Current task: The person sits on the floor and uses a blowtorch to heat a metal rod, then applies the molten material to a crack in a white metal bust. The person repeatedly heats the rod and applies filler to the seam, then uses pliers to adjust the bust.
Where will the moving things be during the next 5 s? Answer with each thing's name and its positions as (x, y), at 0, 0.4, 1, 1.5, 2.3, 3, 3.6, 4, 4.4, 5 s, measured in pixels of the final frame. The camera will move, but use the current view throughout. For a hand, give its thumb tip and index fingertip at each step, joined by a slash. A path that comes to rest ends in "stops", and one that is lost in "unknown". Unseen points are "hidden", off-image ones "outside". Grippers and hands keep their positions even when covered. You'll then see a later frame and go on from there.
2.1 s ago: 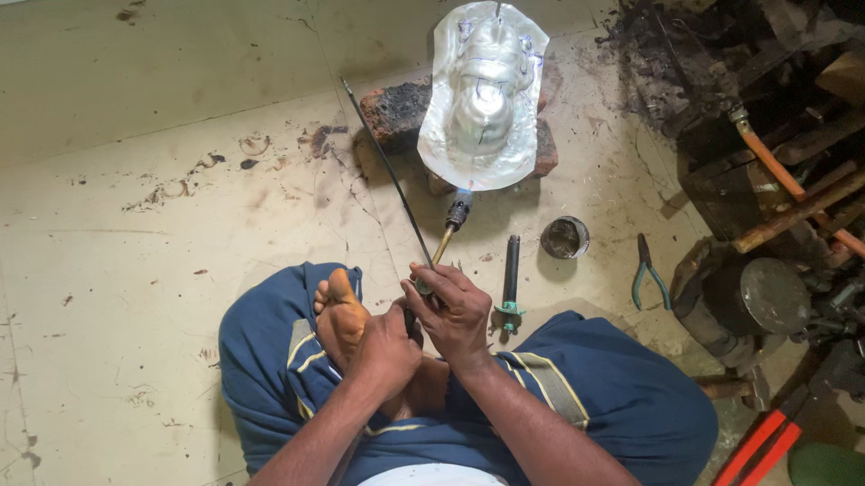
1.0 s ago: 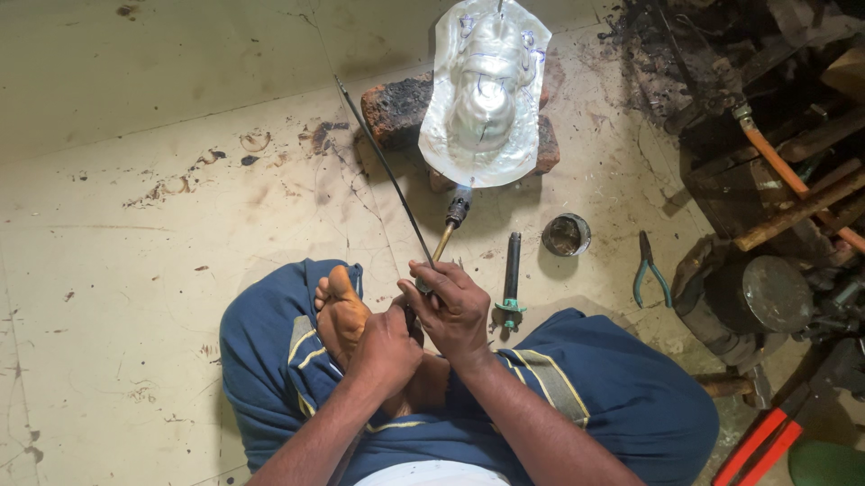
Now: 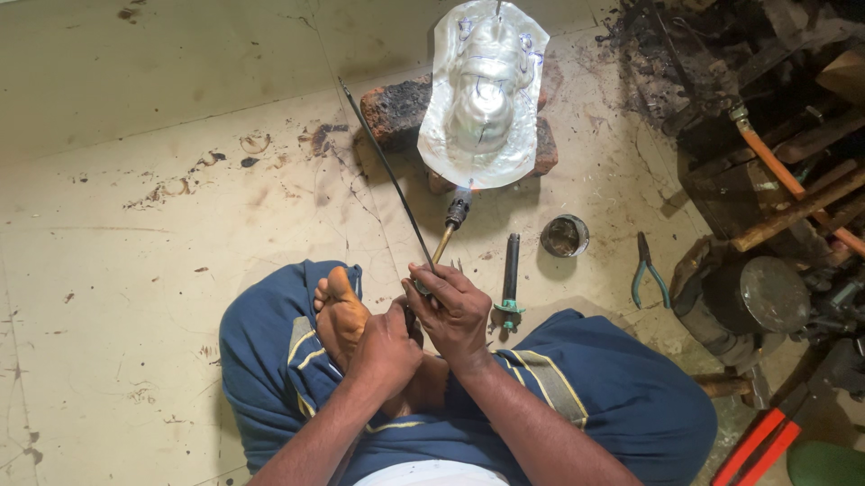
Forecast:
brass gas blowtorch: (441, 248) (440, 249) (443, 246) (443, 248) (442, 249) (442, 247) (425, 246) stops
long thin metal rod: (396, 185) (397, 186) (415, 196) (375, 221) (370, 217) (368, 220) (518, 214) stops
left hand: (412, 332)/(406, 304) (412, 333)/(406, 297) (409, 333)/(406, 323) (413, 326)/(407, 311) (413, 325)/(410, 305) (415, 325)/(407, 319) (404, 313)/(398, 286) stops
right hand: (407, 286)/(413, 265) (406, 287)/(414, 265) (401, 279)/(423, 253) (403, 275)/(423, 286) (403, 282)/(417, 282) (389, 283)/(416, 281) (562, 273)/(557, 250) (562, 261)/(554, 243) (569, 255)/(559, 236) (571, 253)/(563, 236)

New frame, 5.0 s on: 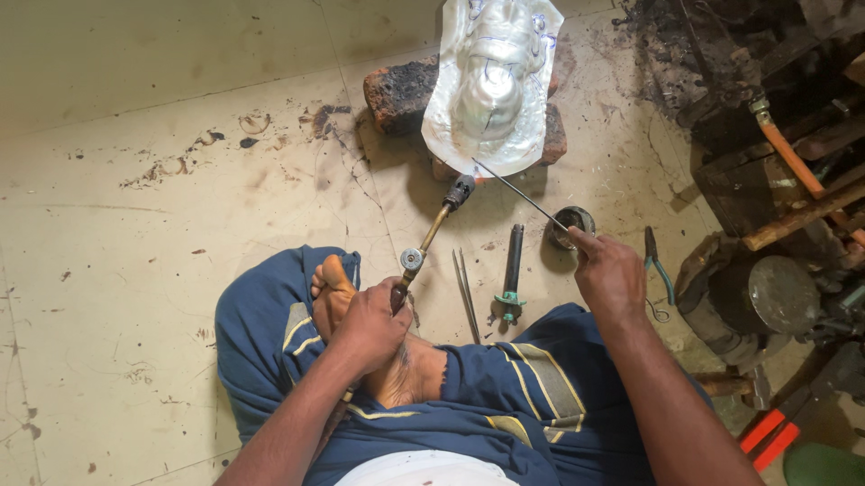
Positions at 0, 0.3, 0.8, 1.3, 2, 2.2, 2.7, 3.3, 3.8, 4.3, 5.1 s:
brass gas blowtorch: (427, 238) (426, 235) (420, 217) (417, 224) stops
long thin metal rod: (530, 201) (529, 200) (552, 212) (535, 215) (534, 213) (534, 213) (535, 213) (531, 211) (519, 222) stops
left hand: (409, 304)/(399, 281) (408, 302)/(397, 277) (400, 282)/(394, 266) (398, 292)/(386, 286) (393, 298)/(384, 291) stops
right hand: (579, 246)/(571, 229) (575, 245)/(569, 229) (599, 270)/(597, 251) (579, 263)/(577, 247) (579, 259)/(576, 245) (580, 259)/(576, 244) (580, 261)/(579, 246) (577, 262)/(575, 246) (558, 272)/(555, 257) (555, 274)/(552, 260) (552, 275)/(549, 263)

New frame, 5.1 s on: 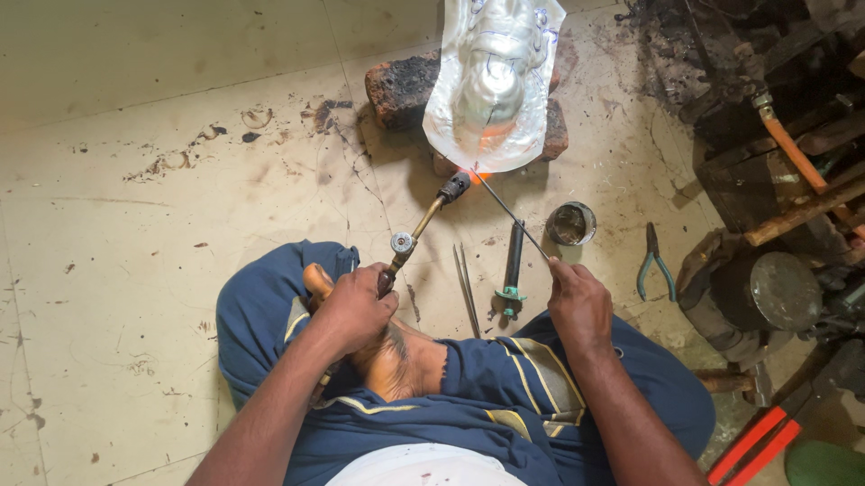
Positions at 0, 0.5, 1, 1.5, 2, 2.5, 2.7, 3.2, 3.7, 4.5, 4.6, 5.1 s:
right hand: (555, 272)/(552, 260) (555, 273)/(552, 260) (555, 272)/(551, 261) (555, 273)/(552, 261) (555, 272)/(552, 260) (556, 273)/(553, 260) (557, 272)/(554, 258) (567, 275)/(568, 259) (564, 275)/(565, 260) (564, 274)/(566, 259) (568, 271)/(567, 257) (566, 262)/(566, 246)

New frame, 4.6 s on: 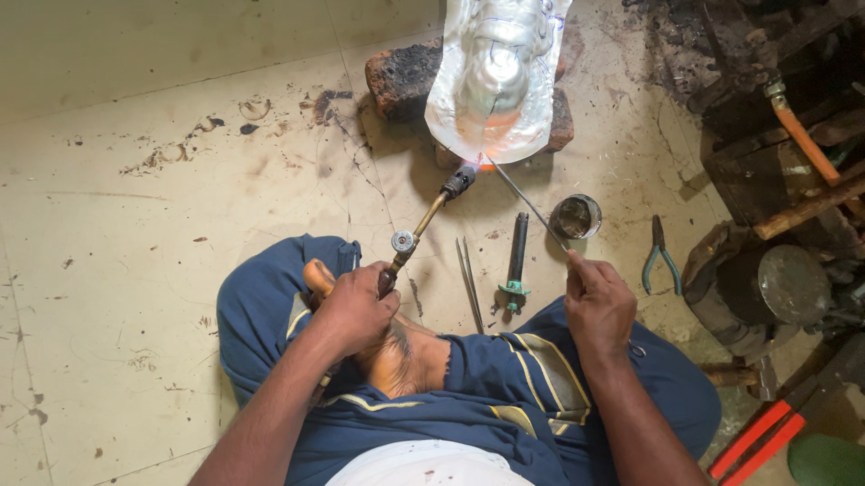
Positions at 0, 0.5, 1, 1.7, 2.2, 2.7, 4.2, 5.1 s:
long thin metal rod: (534, 211) (532, 205) (530, 209) (533, 209) (531, 213) (530, 215) (363, 157) (358, 152)
right hand: (570, 266)/(570, 251) (568, 257)/(569, 241) (570, 264)/(570, 250) (572, 272)/(573, 255) (569, 270)/(569, 254) (567, 271)/(568, 256) (398, 258)/(403, 232) (394, 258)/(402, 234)

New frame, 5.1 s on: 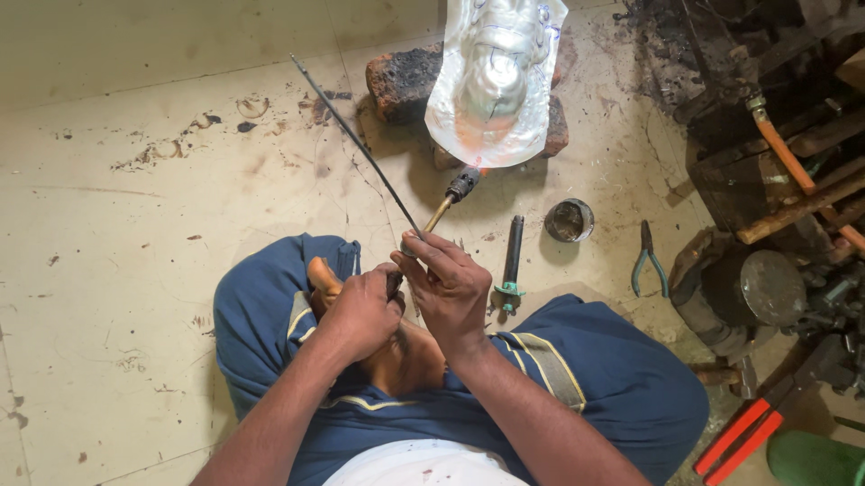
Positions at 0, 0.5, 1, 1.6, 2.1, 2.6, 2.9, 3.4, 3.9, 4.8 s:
brass gas blowtorch: (431, 224) (432, 223) (431, 223) (423, 225) (405, 218) (420, 223) (420, 222) (420, 224) (421, 225) (417, 231)
long thin metal rod: (366, 154) (367, 156) (369, 154) (446, 193) (491, 216) (500, 216) stops
right hand: (399, 259)/(407, 235) (399, 260)/(408, 236) (396, 259)/(407, 235) (447, 256)/(444, 233) (522, 289)/(516, 249) (527, 298)/(520, 253) (523, 291)/(518, 254) stops

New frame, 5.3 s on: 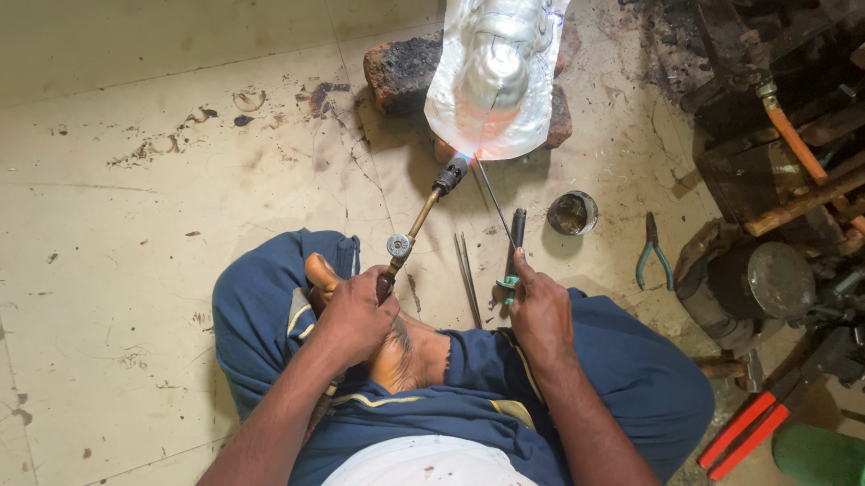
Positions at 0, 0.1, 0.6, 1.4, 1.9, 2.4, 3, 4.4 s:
brass gas blowtorch: (415, 225) (415, 226) (415, 226) (419, 227) (420, 228) (418, 227) (407, 222) (355, 185)
left hand: (395, 294)/(385, 272) (394, 293)/(385, 272) (395, 295)/(385, 272) (395, 298)/(390, 276) (397, 298)/(390, 275) (395, 298)/(389, 272) (393, 291)/(382, 265) (348, 255)/(304, 172)

